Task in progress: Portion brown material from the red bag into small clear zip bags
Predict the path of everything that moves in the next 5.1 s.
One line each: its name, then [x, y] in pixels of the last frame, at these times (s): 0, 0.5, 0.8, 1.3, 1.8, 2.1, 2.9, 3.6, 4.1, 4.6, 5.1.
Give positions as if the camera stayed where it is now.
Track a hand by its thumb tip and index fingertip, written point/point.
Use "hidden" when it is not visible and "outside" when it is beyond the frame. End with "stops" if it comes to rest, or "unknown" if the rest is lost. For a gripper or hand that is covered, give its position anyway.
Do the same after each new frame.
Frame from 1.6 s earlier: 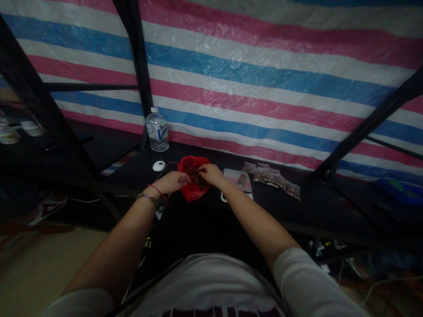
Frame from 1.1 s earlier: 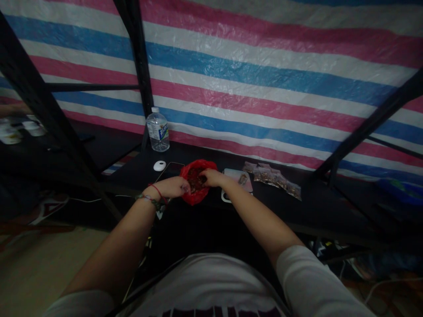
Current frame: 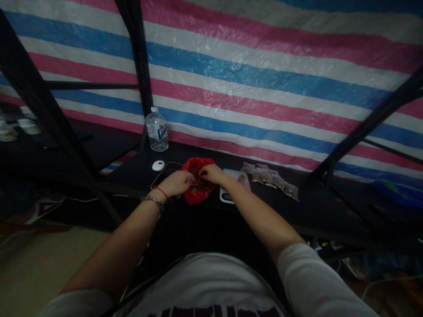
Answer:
small clear zip bag: [190, 180] [196, 176] [196, 178] [195, 178] [197, 179] [197, 179] [196, 179] [195, 179] [197, 178] [213, 192] [222, 198]
left hand: [190, 182]/[195, 185] [206, 185]/[201, 178] [207, 186]/[201, 180] [206, 186]/[201, 181] [206, 186]/[201, 182] [206, 186]/[202, 182] [201, 185]/[196, 180] [198, 186]/[194, 180] [205, 184]/[198, 177] [215, 198]/[213, 186] [219, 206]/[218, 197]
right hand: [203, 177]/[198, 176] [238, 168]/[233, 167] [245, 175]/[241, 174] [244, 176]/[240, 175] [245, 175]/[241, 176] [246, 170]/[242, 170] [221, 176]/[215, 174] [209, 182]/[204, 182] [205, 174]/[201, 174] [216, 193]/[212, 194] [235, 202]/[232, 205]

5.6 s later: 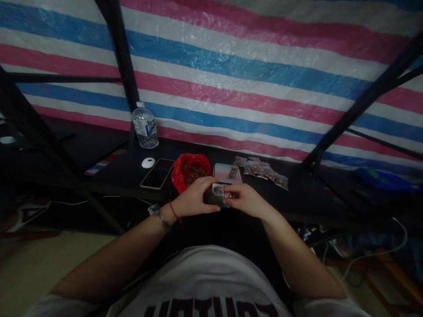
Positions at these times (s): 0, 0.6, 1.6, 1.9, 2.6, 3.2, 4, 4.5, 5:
small clear zip bag: [217, 195] [208, 193] [211, 193] [212, 192] [204, 190] [209, 212] [220, 191] stops
small bunch of brown pieces: [233, 173] [233, 173] [219, 190] [217, 190] hidden hidden hidden hidden hidden
left hand: [219, 211]/[221, 185] [219, 192]/[215, 187] [222, 202]/[216, 191] [223, 201]/[217, 190] [214, 194]/[212, 187] [208, 197]/[223, 205] [220, 199]/[218, 196] [213, 185]/[211, 184] [213, 186]/[210, 187]
right hand: [225, 201]/[218, 198] [234, 171]/[237, 162] [218, 195]/[218, 188] [219, 193]/[215, 182] [228, 177]/[229, 167] [220, 203]/[218, 204] [227, 185]/[226, 181] [222, 187]/[223, 188] [223, 186]/[224, 186]

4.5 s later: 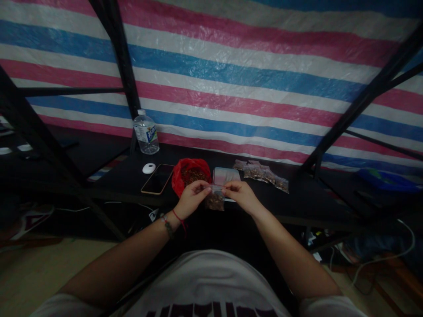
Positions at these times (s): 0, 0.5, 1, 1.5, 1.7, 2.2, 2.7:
left hand: [212, 189]/[210, 188] [212, 190]/[210, 191] [212, 192]/[211, 193] [216, 197]/[216, 197] [216, 197]/[216, 197] [216, 198]/[215, 198] [211, 192]/[210, 193]
right hand: [221, 191]/[222, 192] [222, 190]/[223, 190] [223, 190]/[223, 191] [218, 197]/[216, 196] [219, 198]/[218, 197] [218, 199]/[217, 199] [225, 192]/[225, 193]

